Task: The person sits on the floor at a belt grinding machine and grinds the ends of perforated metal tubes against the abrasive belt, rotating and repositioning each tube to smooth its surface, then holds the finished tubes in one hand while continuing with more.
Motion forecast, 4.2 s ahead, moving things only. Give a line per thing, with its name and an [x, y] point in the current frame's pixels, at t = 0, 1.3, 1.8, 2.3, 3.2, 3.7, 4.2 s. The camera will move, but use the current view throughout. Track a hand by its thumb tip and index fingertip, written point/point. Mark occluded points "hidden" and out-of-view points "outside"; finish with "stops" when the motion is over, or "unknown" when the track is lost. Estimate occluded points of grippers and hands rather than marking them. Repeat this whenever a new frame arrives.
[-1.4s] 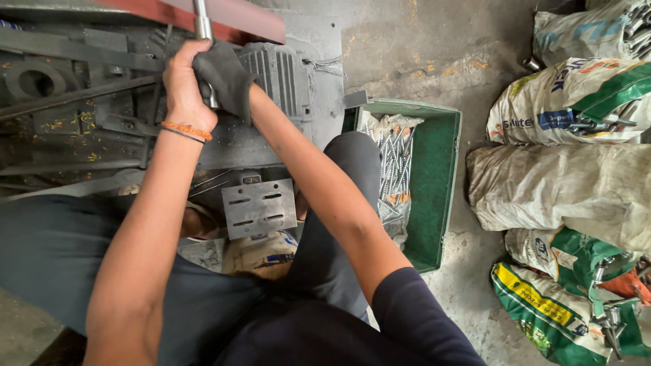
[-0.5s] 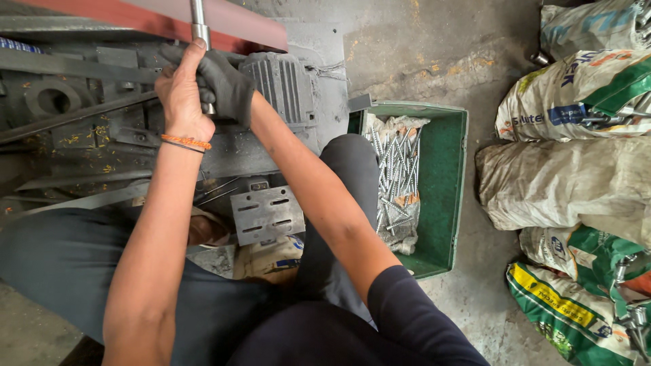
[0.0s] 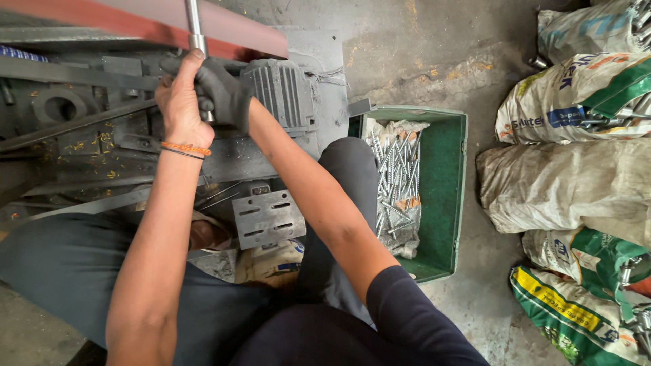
steel holder rod with handle: [197, 43] [217, 105] [255, 131] [262, 125] [255, 118] [232, 110] [216, 77]
perforated metal tube: [192, 15] [185, 38] [202, 93] [110, 16] [229, 58] [221, 52] [205, 28]
left hand: [194, 51]/[188, 65] [213, 120]/[222, 120] [176, 81]/[162, 65] outside [249, 123]/[270, 128] [224, 119]/[242, 124] [207, 85]/[222, 88]
right hand: [169, 61]/[172, 81] [215, 147]/[215, 141] [245, 156]/[250, 141] [287, 154]/[291, 169] [240, 137]/[241, 138] [217, 128]/[219, 135] [196, 112]/[198, 108]

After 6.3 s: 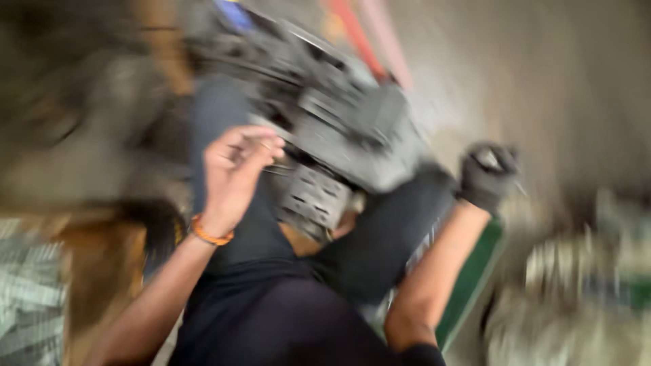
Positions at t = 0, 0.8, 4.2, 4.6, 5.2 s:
steel holder rod with handle: [498, 165] [478, 137] [460, 142] [480, 115] [355, 180]
left hand: [268, 144]/[271, 134] [0, 244]/outside unknown
right hand: [518, 145]/[516, 164] [482, 113]/[482, 117] [468, 115]/[466, 134] [481, 114]/[454, 115] [364, 204]/[349, 204]

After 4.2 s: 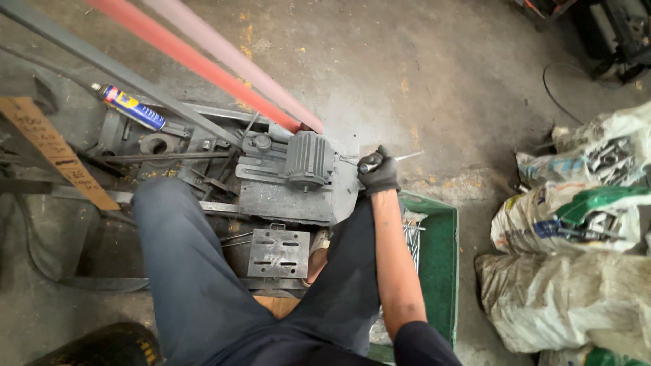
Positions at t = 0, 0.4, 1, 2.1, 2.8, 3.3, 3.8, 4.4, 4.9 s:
steel holder rod with handle: [382, 163] [386, 138] [301, 233] [312, 209] [301, 161] [289, 152] [288, 154] stops
bunch of perforated metal tubes: hidden hidden [188, 169] [284, 185] [239, 158] [227, 159] [231, 161] stops
perforated metal tube: hidden hidden hidden [296, 166] [298, 121] [289, 119] stops
right hand: [379, 139]/[384, 155] [386, 137]/[366, 144] [316, 252]/[304, 256] [302, 221]/[302, 220] [290, 162]/[289, 169] [277, 157]/[282, 162] [275, 158]/[280, 163] [271, 158]/[275, 164] [270, 158]/[274, 163]

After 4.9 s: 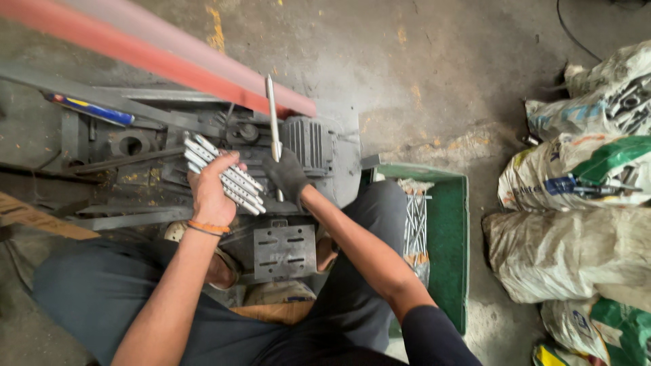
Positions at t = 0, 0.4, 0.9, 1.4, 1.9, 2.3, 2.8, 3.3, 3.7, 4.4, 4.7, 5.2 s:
steel holder rod with handle: [277, 149] [272, 149] [268, 145] [269, 133] [261, 120] [256, 110] [255, 102] [258, 98] [256, 99] [257, 101] [251, 106] [274, 139]
bunch of perforated metal tubes: [224, 174] [221, 176] [211, 173] [202, 168] [202, 169] [202, 171] [207, 172] [208, 174] [207, 175] [209, 175] [210, 174] [213, 155]
perforated metal tube: [273, 110] [269, 108] [266, 110] [267, 105] [259, 96] [254, 91] [254, 86] [259, 85] [256, 84] [258, 85] [250, 86] [263, 113]
left hand: [233, 156]/[224, 153] [231, 158]/[220, 156] [222, 153]/[213, 152] [209, 149]/[202, 149] [209, 150]/[203, 149] [208, 151]/[201, 152] [212, 152]/[205, 153] [214, 154]/[205, 157] [213, 153]/[206, 158] [215, 153]/[207, 158] [218, 151]/[211, 155] [237, 155]/[219, 150]
right hand: [262, 156]/[267, 160] [259, 157]/[265, 166] [254, 154]/[259, 163] [253, 145]/[261, 152] [243, 127]/[250, 134] [238, 118]/[236, 125] [236, 106]/[236, 120] [236, 100]/[244, 114] [235, 104]/[247, 114] [237, 107]/[244, 118] [234, 115]/[237, 128] [255, 153]/[261, 157]

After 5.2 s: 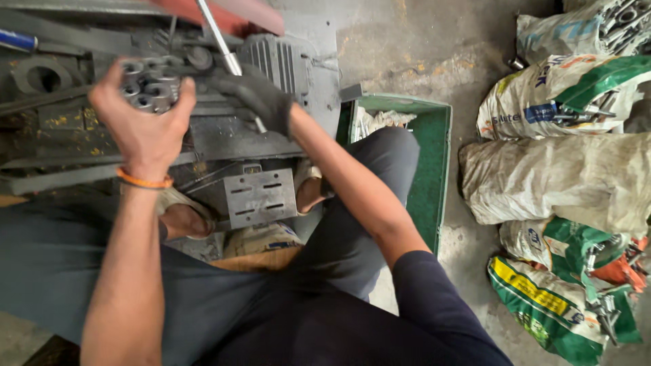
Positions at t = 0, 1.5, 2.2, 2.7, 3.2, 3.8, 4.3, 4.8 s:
steel holder rod with handle: [232, 63] [275, 156] [262, 109] [232, 77] [221, 70] [204, 27] [196, 4] [193, 17]
bunch of perforated metal tubes: [150, 85] [132, 113] [177, 117] [142, 124] [144, 117] [144, 114] [146, 111] [145, 101]
perforated metal tube: hidden [138, 68] [232, 47] [218, 19] [206, 9] outside outside outside
left hand: [183, 85]/[156, 79] [78, 59]/[108, 67] [194, 86]/[194, 87] [150, 90]/[148, 93] [151, 86]/[149, 89] [152, 82]/[148, 86] [150, 80]/[147, 84] [144, 71]/[144, 77]
right hand: [210, 82]/[218, 88] [301, 187]/[292, 187] [250, 125]/[252, 130] [216, 93]/[227, 96] [202, 85]/[216, 96] [185, 46]/[195, 58] [176, 11]/[175, 30] [170, 26]/[178, 45]

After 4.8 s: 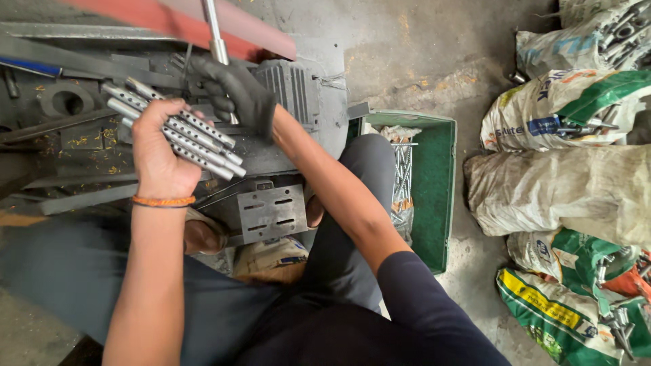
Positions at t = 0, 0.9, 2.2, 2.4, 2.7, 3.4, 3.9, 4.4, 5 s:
steel holder rod with handle: [219, 50] [424, 193] [279, 164] [263, 115] [246, 95] [247, 103] [246, 103] [246, 102] [242, 99]
bunch of perforated metal tubes: [174, 128] [165, 122] [228, 139] [195, 126] [169, 130] [163, 139] [164, 141] stops
perforated metal tube: hidden [182, 98] [243, 109] [234, 56] [227, 38] [229, 48] stops
left hand: [175, 101]/[174, 106] [153, 78]/[154, 93] [255, 118]/[240, 116] [214, 94]/[201, 100] [172, 94]/[168, 104] [164, 103]/[159, 115] [167, 110]/[160, 122] [170, 111]/[163, 124] [173, 112]/[166, 124]
right hand: [198, 59]/[204, 75] [420, 206]/[409, 213] [267, 181]/[273, 183] [246, 132]/[253, 138] [233, 111]/[241, 114] [236, 119]/[243, 120] [235, 119]/[244, 123] [234, 120]/[243, 121] [230, 114]/[239, 120]

